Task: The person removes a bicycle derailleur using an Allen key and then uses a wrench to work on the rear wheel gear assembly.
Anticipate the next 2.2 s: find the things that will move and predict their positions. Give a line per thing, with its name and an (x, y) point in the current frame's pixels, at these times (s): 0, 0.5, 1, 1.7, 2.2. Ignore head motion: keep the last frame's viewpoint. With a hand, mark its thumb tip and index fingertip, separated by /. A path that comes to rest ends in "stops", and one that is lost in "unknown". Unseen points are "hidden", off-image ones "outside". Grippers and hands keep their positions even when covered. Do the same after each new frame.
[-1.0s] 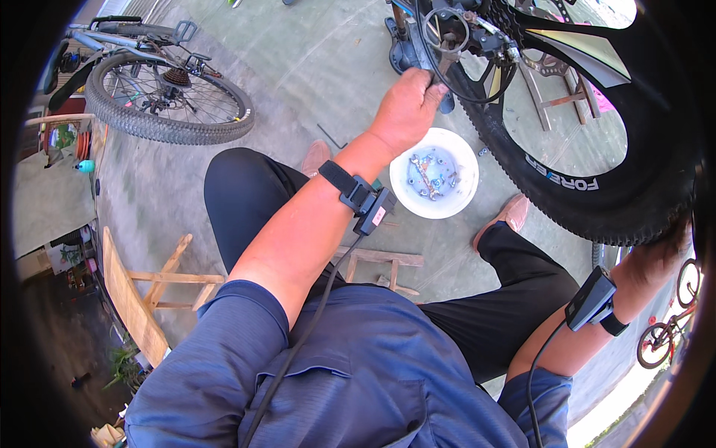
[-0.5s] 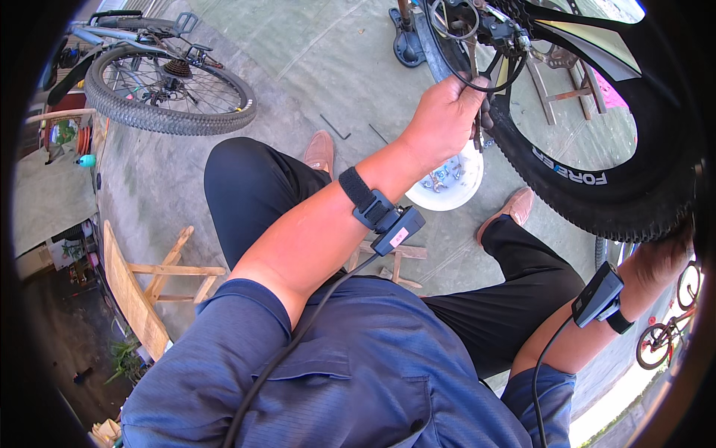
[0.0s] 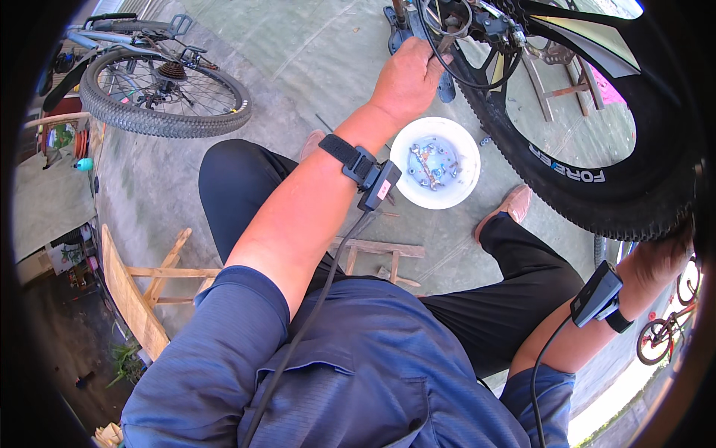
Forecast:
metal wrench: (437, 52) (465, 73) (453, 62) (475, 77) (446, 53)
left hand: (445, 60)/(435, 62) (476, 77)/(480, 90) (468, 71)/(461, 75) (484, 77)/(494, 91) (453, 64)/(440, 61)

